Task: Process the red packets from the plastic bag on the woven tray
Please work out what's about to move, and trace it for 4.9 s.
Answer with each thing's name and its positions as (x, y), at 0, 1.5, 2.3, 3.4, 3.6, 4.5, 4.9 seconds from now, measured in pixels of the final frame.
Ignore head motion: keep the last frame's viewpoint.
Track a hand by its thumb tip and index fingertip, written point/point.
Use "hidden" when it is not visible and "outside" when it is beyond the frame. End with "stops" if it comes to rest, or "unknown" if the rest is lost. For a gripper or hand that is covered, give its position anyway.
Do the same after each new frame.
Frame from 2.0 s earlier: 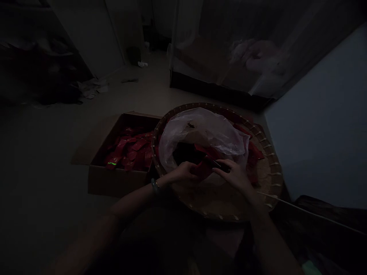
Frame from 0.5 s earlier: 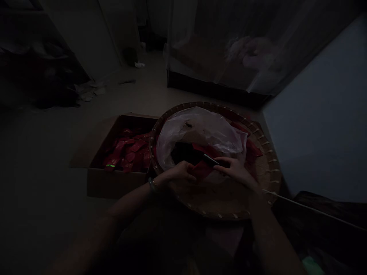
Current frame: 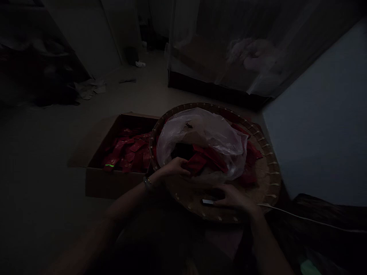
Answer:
red foil packet: hidden (198, 156) (195, 160) (189, 162) (189, 160) (182, 153) (184, 155)
left hand: (191, 176)/(194, 170) (196, 161)/(201, 157) (190, 159)/(193, 160) (188, 166)/(190, 157) (185, 161)/(185, 152) (183, 155)/(181, 146) (184, 157)/(183, 146)
right hand: (211, 201)/(209, 191) (201, 152)/(204, 140) (200, 159)/(198, 158) (195, 159)/(189, 159) (200, 160)/(196, 153) (189, 169)/(181, 166) (197, 162)/(194, 155)

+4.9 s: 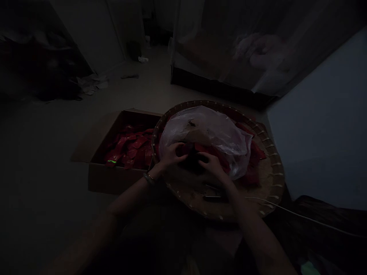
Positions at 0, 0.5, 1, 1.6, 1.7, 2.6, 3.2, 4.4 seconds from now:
red foil packet: (187, 154) (193, 156) (197, 157) (197, 158) (196, 158) (195, 157) (195, 157) (200, 164)
left hand: (187, 156)/(185, 144) (189, 158)/(188, 146) (193, 161)/(192, 150) (193, 163)/(194, 152) (192, 163)/(194, 152) (193, 162)/(193, 149) (193, 162)/(193, 148) (196, 176)/(196, 171)
right hand: (200, 161)/(197, 154) (204, 161)/(205, 153) (208, 160)/(208, 152) (204, 159)/(198, 151) (204, 158)/(199, 150) (198, 158)/(197, 151) (200, 158)/(200, 152) (201, 149)/(205, 156)

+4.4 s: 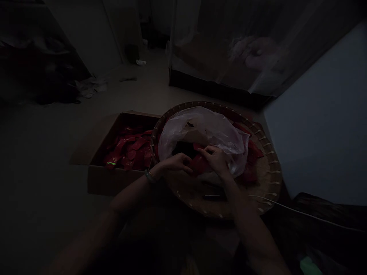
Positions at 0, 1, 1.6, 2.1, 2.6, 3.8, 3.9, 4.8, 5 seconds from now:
black corded heat sealer: (217, 197) (217, 197) (227, 173) (224, 161) (224, 160) (215, 202) stops
red foil packet: (198, 163) (197, 157) (200, 161) (206, 169) (205, 167) (198, 161) (201, 164) hidden hidden
left hand: (195, 175)/(195, 170) (198, 172)/(200, 168) (198, 176)/(201, 171) (205, 184)/(210, 180) (204, 181)/(208, 177) (195, 174)/(199, 170) (195, 177)/(200, 174) (191, 152)/(190, 148) (190, 154)/(190, 150)
right hand: (199, 148)/(203, 156) (220, 200)/(214, 186) (225, 179)/(223, 168) (216, 161)/(216, 156) (217, 161)/(216, 156) (211, 174)/(207, 172) (214, 158)/(210, 155) (197, 151)/(196, 148) (198, 150)/(197, 149)

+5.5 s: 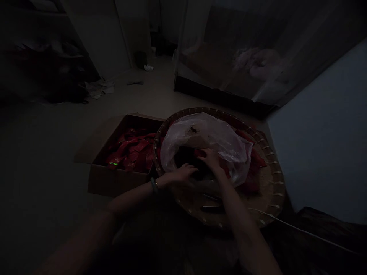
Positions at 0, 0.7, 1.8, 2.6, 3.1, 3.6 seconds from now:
red foil packet: hidden hidden (215, 160) (200, 160) stops
left hand: (194, 185)/(199, 172) (196, 173)/(201, 166) (201, 147)/(201, 147) (199, 152)/(200, 152) stops
right hand: (199, 157)/(200, 151) (205, 152)/(206, 148) (223, 153)/(224, 153) (208, 155)/(206, 146) (205, 153)/(206, 146) (207, 157)/(206, 149)

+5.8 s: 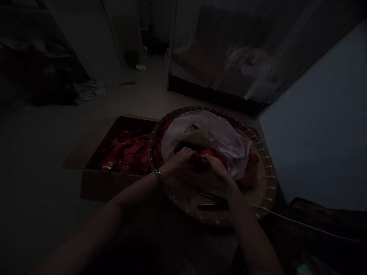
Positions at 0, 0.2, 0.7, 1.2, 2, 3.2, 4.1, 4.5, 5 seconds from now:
red foil packet: (198, 160) (196, 158) (190, 153) (191, 154) (191, 155) (194, 157) stops
left hand: (193, 163)/(197, 154) (192, 160)/(193, 152) (190, 156)/(189, 147) (190, 157)/(189, 147) (190, 157)/(190, 148) (192, 160)/(191, 150) stops
right hand: (209, 152)/(202, 156) (206, 163)/(203, 158) (200, 170)/(195, 162) (201, 164)/(198, 159) (196, 168)/(193, 157) (211, 153)/(207, 149) (205, 158)/(204, 151) (209, 161)/(203, 148) (203, 157)/(195, 149)

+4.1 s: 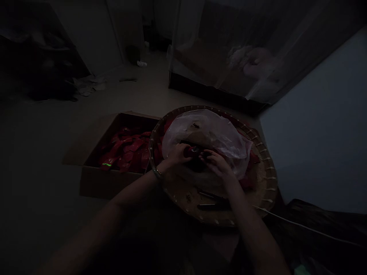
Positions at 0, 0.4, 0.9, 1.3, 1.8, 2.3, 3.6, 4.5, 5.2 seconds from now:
black corded heat sealer: (213, 206) (213, 206) (213, 206) (213, 206) (213, 206) (213, 206) hidden (226, 167) (223, 168)
red foil packet: (196, 157) (196, 157) (195, 158) (194, 157) (193, 157) (200, 158) (200, 160) (204, 168) (203, 170)
left hand: (192, 158)/(191, 148) (192, 159)/(192, 149) (192, 160)/(193, 150) (192, 161)/(192, 150) (193, 162)/(192, 150) (197, 166)/(199, 158) (194, 173)/(197, 168) (199, 180)/(200, 175) (197, 180)/(198, 175)
right hand: (207, 158)/(205, 151) (210, 161)/(204, 148) (204, 157)/(197, 148) (200, 151)/(197, 143) (199, 158)/(196, 153) (204, 153)/(205, 148) unknown

